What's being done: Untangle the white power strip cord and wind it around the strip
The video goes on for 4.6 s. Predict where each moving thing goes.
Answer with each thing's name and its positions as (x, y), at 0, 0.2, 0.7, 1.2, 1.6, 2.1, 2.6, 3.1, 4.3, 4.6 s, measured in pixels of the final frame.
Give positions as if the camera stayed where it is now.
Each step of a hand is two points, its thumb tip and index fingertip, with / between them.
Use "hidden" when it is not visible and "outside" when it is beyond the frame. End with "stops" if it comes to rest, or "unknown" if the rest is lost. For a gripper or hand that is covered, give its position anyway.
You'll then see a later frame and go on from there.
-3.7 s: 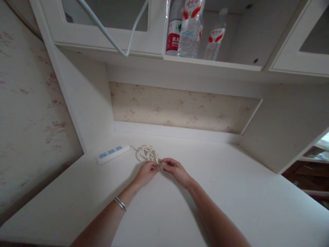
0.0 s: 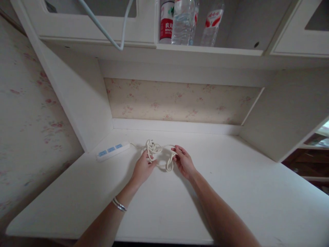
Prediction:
left hand: (157, 159)/(154, 153) (155, 158)/(144, 145) (156, 160)/(158, 154) (166, 170)/(163, 173) (161, 162)/(160, 165) (162, 160)/(161, 167) (160, 158)/(164, 163) (159, 155)/(163, 159) (147, 154)/(149, 155) (161, 165)/(164, 166)
right hand: (177, 148)/(176, 147) (176, 149)/(176, 145) (176, 152)/(177, 145) (177, 150)/(177, 145) (175, 150)/(175, 148) (173, 153)/(170, 150) (164, 162)/(158, 158) (165, 165)/(158, 158) (182, 148)/(178, 153) (189, 145)/(185, 149)

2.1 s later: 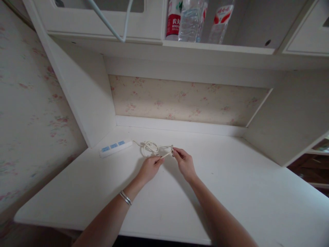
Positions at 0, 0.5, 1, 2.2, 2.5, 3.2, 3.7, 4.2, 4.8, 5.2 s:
left hand: (164, 159)/(163, 165) (162, 156)/(165, 161) (161, 153)/(165, 157) (149, 151)/(151, 153) (163, 163)/(165, 164) (163, 162)/(161, 154) (160, 158)/(156, 146) (161, 161)/(160, 152) (157, 151)/(158, 157) (163, 157)/(161, 164)
right hand: (175, 151)/(172, 149) (166, 161)/(160, 156) (167, 163)/(159, 156) (185, 147)/(180, 152) (192, 144)/(187, 148) (198, 142)/(199, 145) (191, 144)/(188, 148) (180, 149)/(176, 155) (183, 149)/(180, 156) (179, 150)/(180, 147)

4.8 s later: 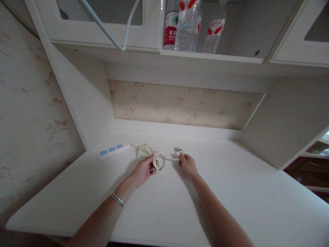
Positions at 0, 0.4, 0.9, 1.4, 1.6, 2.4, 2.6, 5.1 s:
left hand: (155, 155)/(156, 161) (161, 161)/(159, 168) (164, 166)/(161, 172) (161, 160)/(163, 163) (163, 166)/(165, 171) (168, 162)/(168, 169) (163, 162)/(166, 164) (164, 178)/(172, 174)
right hand: (181, 152)/(178, 159) (177, 154)/(178, 151) (164, 160)/(162, 160) (176, 157)/(174, 156) (180, 156)/(178, 155) (170, 156)/(167, 154) (178, 154)/(175, 153) (167, 161)/(168, 154)

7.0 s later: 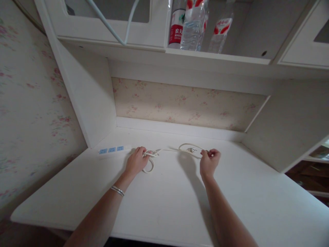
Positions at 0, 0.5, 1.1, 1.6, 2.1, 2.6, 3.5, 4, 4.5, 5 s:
left hand: (149, 153)/(146, 153) (150, 157)/(148, 155) (164, 168)/(163, 168) (160, 166)/(163, 166) (162, 162)/(161, 174) (175, 162)/(168, 169) (148, 179)/(148, 179) (166, 156)/(169, 180) (172, 160)/(174, 163) (155, 157)/(154, 155)

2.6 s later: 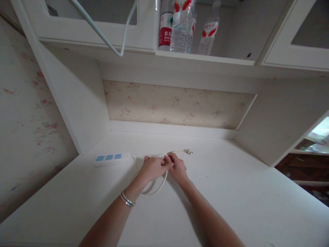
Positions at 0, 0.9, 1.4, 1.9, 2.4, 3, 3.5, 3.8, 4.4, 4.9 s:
left hand: (171, 164)/(163, 172) (142, 185)/(143, 184) (161, 159)/(165, 183) (167, 162)/(169, 165) (150, 161)/(149, 158) (155, 166)/(151, 181) (165, 168)/(163, 177) (158, 166)/(160, 163) (147, 148)/(149, 150) (149, 155)/(142, 142)
right hand: (168, 157)/(166, 157) (178, 152)/(176, 153) (173, 155)/(172, 158) (171, 157)/(169, 159) (179, 155)/(178, 157) (179, 155)/(179, 154) (167, 158)/(166, 161) (177, 143)/(173, 144) (213, 135)/(211, 134) (207, 147)/(209, 141)

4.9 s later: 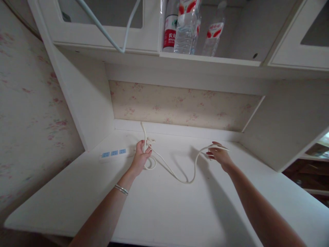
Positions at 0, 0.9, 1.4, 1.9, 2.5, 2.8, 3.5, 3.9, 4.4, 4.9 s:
left hand: (151, 153)/(145, 141) (153, 154)/(152, 149) (145, 161)/(149, 157) (141, 161)/(144, 159) (164, 163)/(169, 159) (164, 164)/(169, 160) (159, 161)/(166, 157) (166, 166)/(166, 165) (165, 161)/(160, 169) (160, 158)/(161, 160)
right hand: (209, 149)/(212, 143) (207, 161)/(205, 161) (222, 152)/(222, 151) (172, 148)/(173, 150) (169, 157)/(167, 157) (167, 159)/(164, 161) (171, 157)/(169, 152) (176, 156)/(172, 154) stops

